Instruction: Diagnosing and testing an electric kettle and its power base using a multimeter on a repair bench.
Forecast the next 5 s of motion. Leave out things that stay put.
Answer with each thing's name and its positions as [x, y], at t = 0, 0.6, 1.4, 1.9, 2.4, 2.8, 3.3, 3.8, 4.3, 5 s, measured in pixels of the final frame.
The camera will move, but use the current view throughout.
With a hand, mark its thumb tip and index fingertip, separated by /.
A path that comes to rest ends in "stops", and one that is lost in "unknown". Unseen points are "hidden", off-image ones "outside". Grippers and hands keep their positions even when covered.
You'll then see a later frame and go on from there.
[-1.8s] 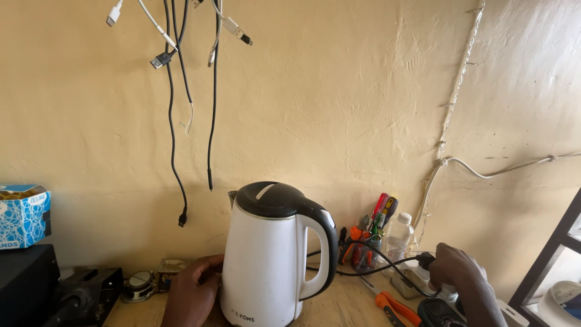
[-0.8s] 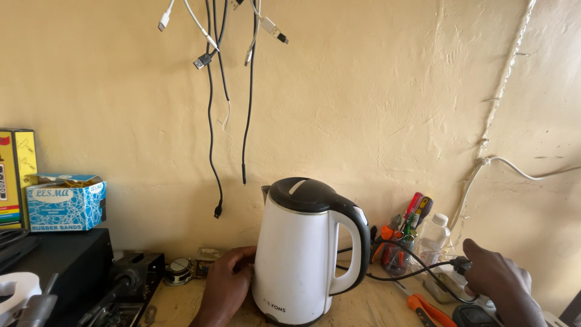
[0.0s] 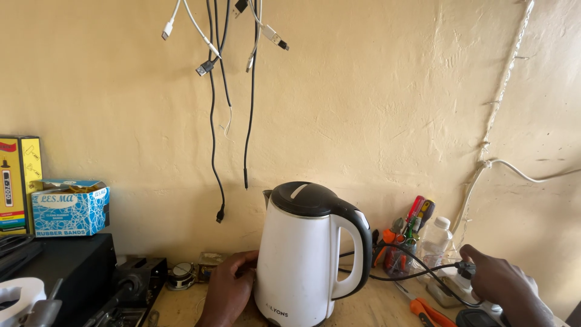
white mains plug with black cord: hidden hidden hidden hidden hidden hidden hidden hidden [481, 266] [405, 317]
right hand: [487, 293]/[464, 263] [486, 289]/[461, 259] [484, 291]/[462, 262] [482, 295]/[464, 258] [496, 290]/[460, 259] [493, 289]/[471, 274] [491, 302]/[478, 273] [496, 304]/[461, 257] [490, 277]/[468, 250] [399, 278]/[392, 265]

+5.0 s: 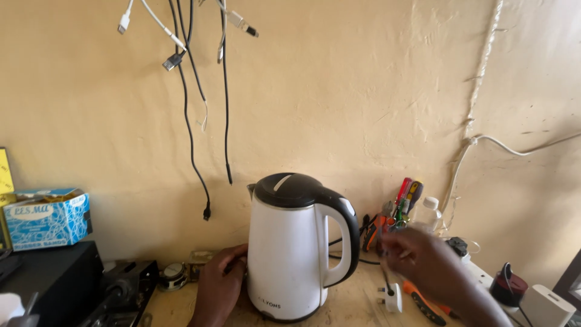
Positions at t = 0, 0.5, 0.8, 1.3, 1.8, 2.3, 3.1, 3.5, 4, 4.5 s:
white electric kettle: [289, 248] [291, 241] [309, 207] [295, 229] [286, 241] [228, 267] [197, 276] stops
round black kettle base: hidden [282, 309] [282, 309] [282, 309] hidden hidden [308, 285] [310, 304] outside [311, 322]
white mains plug with black cord: [392, 298] [372, 305] [372, 305] [372, 305] [372, 305] [372, 305] [372, 305] [353, 278] [341, 292] [323, 298]
left hand: [241, 260]/[252, 245] [239, 274]/[257, 249] [235, 263]/[245, 270] [242, 255]/[241, 268] [202, 230]/[210, 226] [197, 193]/[200, 190] [315, 271]/[301, 259] [312, 294]/[304, 291] [319, 285]/[310, 294] [321, 285]/[312, 266]
right hand: [387, 260]/[380, 247] [330, 227]/[336, 214] [362, 191]/[374, 202] [345, 204]/[352, 216] [337, 212]/[344, 224] [245, 257]/[267, 267] [358, 312]/[360, 270] [348, 258]/[340, 236] [330, 271]/[327, 254] [303, 248]/[315, 261]

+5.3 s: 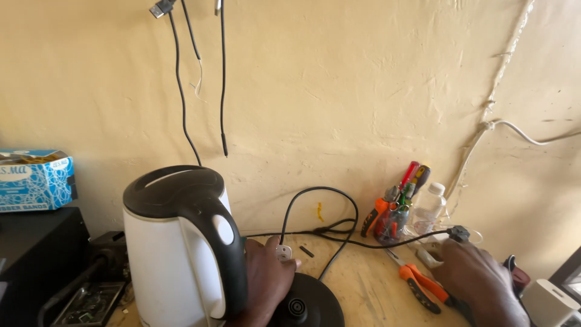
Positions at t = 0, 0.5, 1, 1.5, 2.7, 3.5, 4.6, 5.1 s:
white mains plug with black cord: [283, 253] [285, 252] [286, 254] hidden [264, 253] stops
green digital multimeter: [461, 307] [456, 283] [423, 277] [366, 284] [359, 230] [344, 224] [334, 232] [338, 234]
left hand: [299, 263]/[279, 238] [300, 257]/[277, 235] [297, 259]/[287, 248] [304, 250]/[305, 245] [337, 249]/[354, 237] [341, 245]/[335, 225] [331, 238]/[329, 218] [333, 240]/[331, 215]
right hand: [440, 271]/[445, 266] [456, 288]/[453, 272] [398, 265]/[422, 236] [367, 247]/[368, 246] [340, 240]/[375, 212] [344, 225]/[353, 231] [350, 235]/[346, 241] [345, 233]/[339, 218]

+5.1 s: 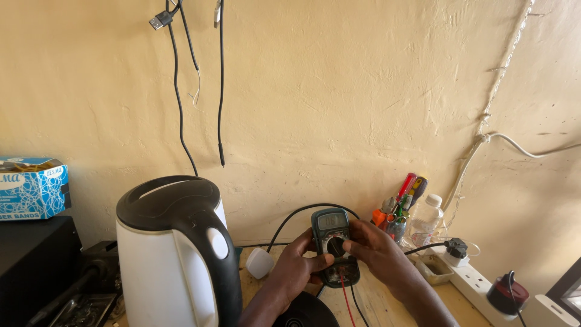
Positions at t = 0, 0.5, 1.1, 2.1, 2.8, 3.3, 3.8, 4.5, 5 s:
green digital multimeter: [335, 246] [357, 254] [328, 237] [370, 276] [365, 270] [362, 253] stops
red test probe with lead: [348, 304] [348, 304] [348, 304] hidden hidden [328, 305] [308, 272] [300, 314] [290, 312]
black test probe with lead: [359, 307] [359, 307] [359, 307] hidden hidden hidden [321, 266] [307, 289] [334, 277]
left hand: [330, 251]/[328, 225] [348, 266]/[344, 251] [312, 243]/[325, 247] [362, 287]/[350, 270] [359, 289]/[345, 268] [351, 285]/[343, 271] [318, 254]/[327, 266] [270, 214]/[296, 232] [280, 221]/[298, 234]
right hand: [343, 244]/[337, 228] [363, 252]/[358, 235] [339, 269]/[334, 237] [389, 274]/[373, 265] [361, 314]/outside [350, 284]/[339, 277] [336, 224]/[333, 215] outside [331, 208]/[319, 204]

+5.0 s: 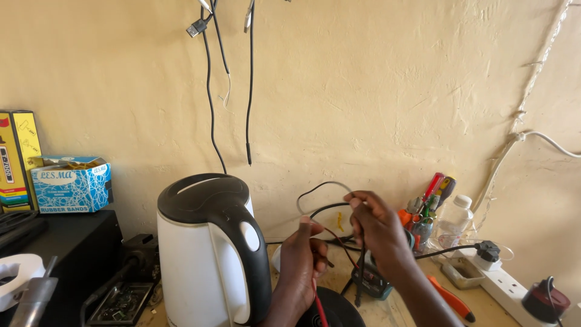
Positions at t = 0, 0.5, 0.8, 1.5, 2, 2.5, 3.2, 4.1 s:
white mains plug with black cord: [277, 259] [277, 259] [277, 259] [297, 252] [313, 246] [318, 255] [318, 276] [318, 276]
red test probe with lead: [319, 304] [319, 280] [323, 282] [312, 307] [304, 309] [302, 267] [301, 262] [349, 231]
black test probe with lead: [360, 272] [355, 273] [354, 271] [323, 241] [322, 235] [326, 246] [315, 240] [364, 246]
left hand: [304, 218]/[322, 231] [350, 236]/[352, 251] [360, 263]/[357, 260] [294, 239]/[295, 240] [299, 246]/[307, 240] [305, 248]/[316, 244] [294, 232]/[305, 232] [359, 242]/[352, 260]
right hand: [355, 206]/[343, 203] [357, 202]/[348, 202] [358, 202]/[347, 203] [320, 252]/[317, 262] [320, 257]/[314, 246] [312, 246]/[324, 249] [318, 253]/[316, 249] [357, 214]/[353, 216]

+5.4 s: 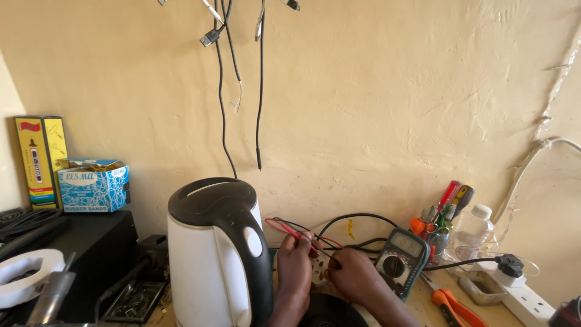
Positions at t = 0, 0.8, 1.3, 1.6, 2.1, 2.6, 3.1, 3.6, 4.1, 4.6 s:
red test probe with lead: [296, 235] [306, 240] [308, 241] [309, 242] [309, 242] [309, 242] [310, 241] [310, 240] [318, 234] [342, 284]
black test probe with lead: [332, 259] [349, 263] [349, 243] stops
left hand: [307, 235]/[314, 237] [316, 239]/[319, 248] [318, 239]/[324, 249] [318, 240]/[324, 249] [319, 241]/[324, 250] [319, 241]/[323, 250] [320, 241]/[323, 250] [321, 242]/[324, 250] [330, 232]/[330, 245] [357, 298]/[347, 307]
right hand: [330, 273]/[340, 276] [350, 220]/[338, 260] [337, 245]/[346, 240] [337, 248]/[344, 242] [337, 247]/[344, 243] [336, 250]/[343, 243] [336, 244]/[344, 242] [330, 259]/[339, 253] [332, 257]/[341, 250] [332, 257]/[337, 247]

